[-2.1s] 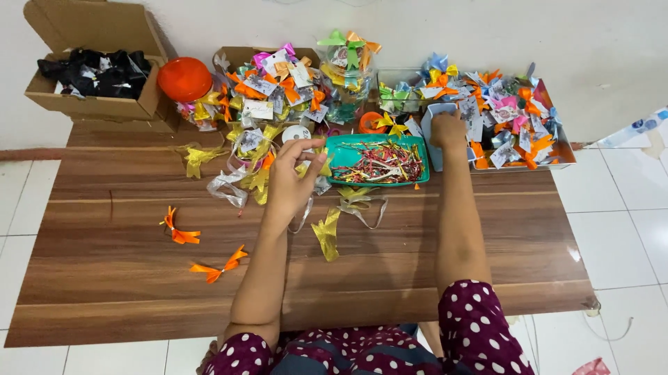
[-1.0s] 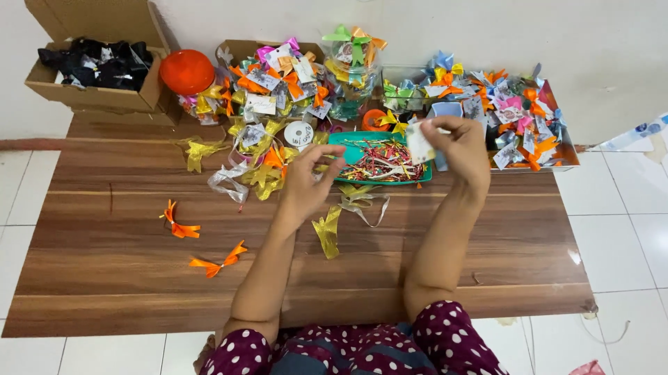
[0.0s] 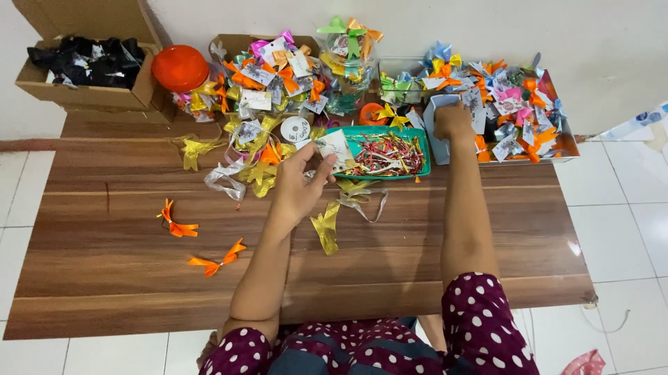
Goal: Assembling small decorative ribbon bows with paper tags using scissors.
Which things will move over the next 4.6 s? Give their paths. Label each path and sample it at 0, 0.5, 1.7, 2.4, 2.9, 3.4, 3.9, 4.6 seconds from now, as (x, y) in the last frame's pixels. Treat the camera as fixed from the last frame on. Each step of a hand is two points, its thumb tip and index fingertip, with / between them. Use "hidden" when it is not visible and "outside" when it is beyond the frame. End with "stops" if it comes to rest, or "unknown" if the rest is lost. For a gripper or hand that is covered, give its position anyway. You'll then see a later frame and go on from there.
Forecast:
cream paper tag: (334, 149) (332, 150) (403, 194) (394, 173) (365, 164) (361, 163) (358, 163) (348, 164)
small stack of floral paper tags: hidden (449, 99) (347, 162) (354, 161) (342, 165) (352, 173) (394, 156) (396, 160)
left hand: (336, 155)/(329, 170) (332, 156)/(329, 163) (354, 172)/(347, 182) (357, 170)/(355, 171) (354, 174)/(355, 170) (353, 181)/(354, 171) (347, 180)/(343, 160) (339, 174)/(337, 147)
right hand: (443, 134)/(442, 125) (460, 93)/(468, 83) (398, 143)/(394, 128) (417, 118)/(418, 122) (389, 125)/(393, 132) (347, 153)/(371, 164) (393, 131)/(393, 133) (409, 117)/(397, 139)

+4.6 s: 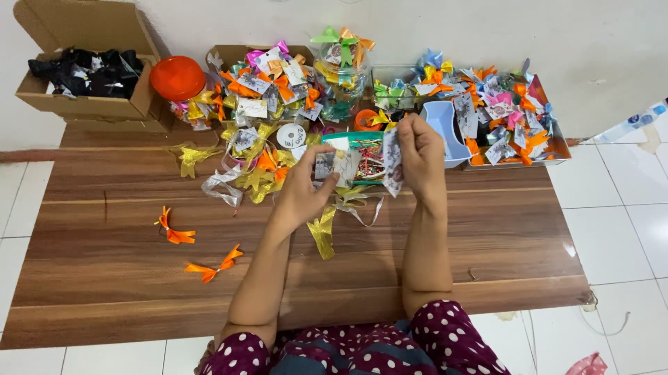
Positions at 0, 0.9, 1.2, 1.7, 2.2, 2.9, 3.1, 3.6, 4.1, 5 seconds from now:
cream paper tag: (345, 166) hidden hidden (442, 142) stops
small stack of floral paper tags: (392, 161) (445, 140) (402, 143) (342, 164) (349, 159) (362, 174) (363, 175) (339, 159) (343, 159) (354, 158)
left hand: (337, 176)/(335, 151) (346, 164)/(335, 142) (349, 162)/(343, 148) (350, 173)/(336, 181) (341, 169)/(338, 184) (359, 191)/(360, 193) (356, 189)/(353, 189) (340, 174)/(334, 179) (343, 172)/(332, 185) (341, 176)/(339, 178)
right hand: (404, 119)/(393, 141) (457, 123)/(470, 124) (405, 114)/(419, 95) (379, 144)/(379, 116) (362, 158)/(370, 126) (375, 135)/(391, 107) (401, 134)/(386, 111) (415, 129)/(418, 113) (442, 122)/(442, 109) (395, 144)/(395, 112)

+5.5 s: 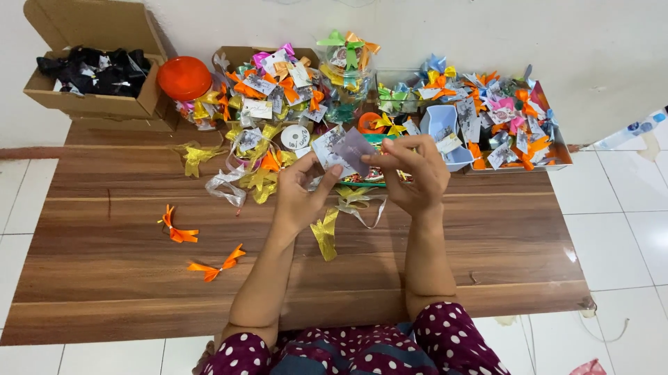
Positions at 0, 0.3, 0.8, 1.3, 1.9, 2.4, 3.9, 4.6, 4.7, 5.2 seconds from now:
small stack of floral paper tags: (340, 151) (336, 149) (343, 147) (336, 151) (344, 155) (349, 154) (354, 151) (347, 153) (342, 153) (348, 158)
left hand: (343, 167)/(341, 167) (340, 162)/(336, 166) (340, 160)/(337, 169) (338, 160)/(337, 170) (345, 170)/(339, 179) (338, 164)/(339, 180) (344, 166)/(343, 160) (344, 162)/(342, 161) (335, 157)/(336, 159) (336, 157)/(337, 156)
right hand: (379, 149)/(379, 140) (372, 151)/(360, 139) (361, 156)/(377, 137) (350, 158)/(354, 128) (360, 149)/(358, 146) (367, 145)/(366, 149) (365, 141)/(360, 138) (344, 151)/(350, 124) (344, 152)/(352, 116) (334, 180)/(336, 130)

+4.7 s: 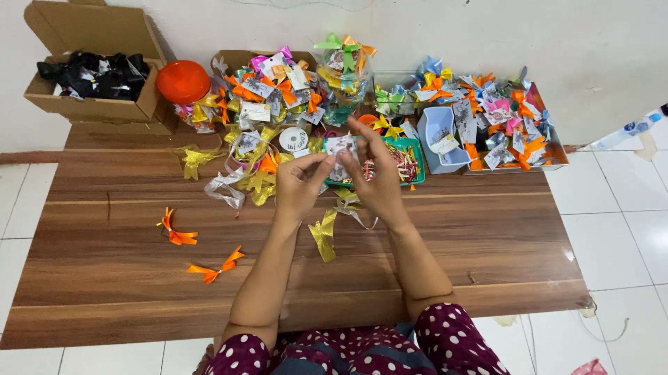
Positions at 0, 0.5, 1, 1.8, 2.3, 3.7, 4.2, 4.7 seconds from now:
small stack of floral paper tags: (340, 155) (346, 159) (340, 158) (345, 169) (355, 171) (320, 146) stops
left hand: (334, 159)/(334, 160) (335, 159)/(335, 158) (334, 158)/(338, 153) (342, 172)/(345, 163) (348, 175)/(351, 166) (315, 149)/(311, 147) stops
right hand: (342, 153)/(350, 118) (332, 182)/(334, 132) (334, 179)/(330, 139) (337, 193)/(339, 145) (360, 154)/(360, 157) (399, 131)/(405, 125) (388, 131)/(392, 125) (391, 130)/(394, 120)

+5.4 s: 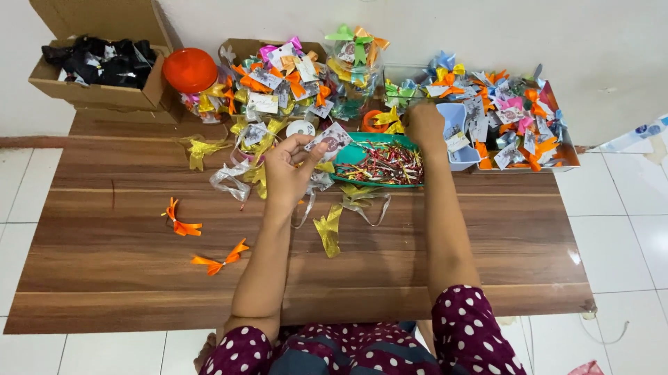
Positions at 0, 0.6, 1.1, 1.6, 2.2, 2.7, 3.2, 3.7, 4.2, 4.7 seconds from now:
small stack of floral paper tags: (330, 142) (330, 141) (330, 141) (334, 145) (348, 157) (343, 168) (355, 183) (360, 195) (364, 201) (358, 180)
metal plier-style hole punch: hidden hidden (372, 132) (376, 128) (362, 130) (394, 141) (396, 179) (401, 175) stops
left hand: (324, 145)/(319, 142) (323, 143)/(318, 142) (323, 143)/(318, 141) (329, 147)/(325, 147) (341, 160)/(338, 159) (343, 167)/(340, 165) (349, 182)/(342, 178) (350, 216)/(342, 200) (365, 226)/(344, 201) (350, 188)/(349, 185)
right hand: (408, 124)/(408, 123) (374, 161)/(376, 153) (371, 144)/(374, 139) (398, 111)/(398, 110) (399, 129)/(398, 127) (404, 152)/(432, 91) (357, 211)/(353, 133) (380, 211)/(361, 161) (382, 219)/(366, 169) (370, 200)/(374, 154)

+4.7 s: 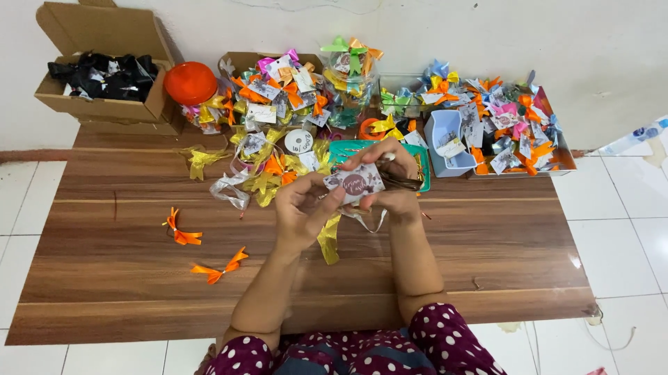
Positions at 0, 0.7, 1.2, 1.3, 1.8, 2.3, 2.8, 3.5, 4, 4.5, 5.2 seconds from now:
small stack of floral paper tags: (354, 183) (342, 175) (350, 183) (353, 187) (361, 193) (345, 187) (347, 178) (359, 184) (347, 170) (337, 172) (342, 176)
metal plier-style hole punch: (397, 180) (396, 172) (430, 177) (433, 183) (431, 195) (404, 185) (390, 174) (414, 174) (393, 156) (391, 162) (396, 163)
left hand: (346, 190)/(345, 188) (329, 177)/(330, 179) (341, 182)/(344, 182) (347, 185)/(348, 184) (349, 192)/(353, 191) (339, 184)/(344, 182) (334, 178)/(337, 178) (350, 182)/(356, 182) (336, 171)/(341, 172) (325, 174)/(329, 174) (330, 175)/(337, 175)
right hand: (366, 202)/(370, 158) (381, 199)/(383, 143) (514, 180)/(469, 142) (519, 195)/(477, 148) (515, 232)/(490, 174) (493, 215)/(455, 153) (476, 179)/(440, 130) (506, 167)/(460, 136) (467, 141)/(435, 107) (453, 175)/(434, 108) (469, 169)/(448, 115)

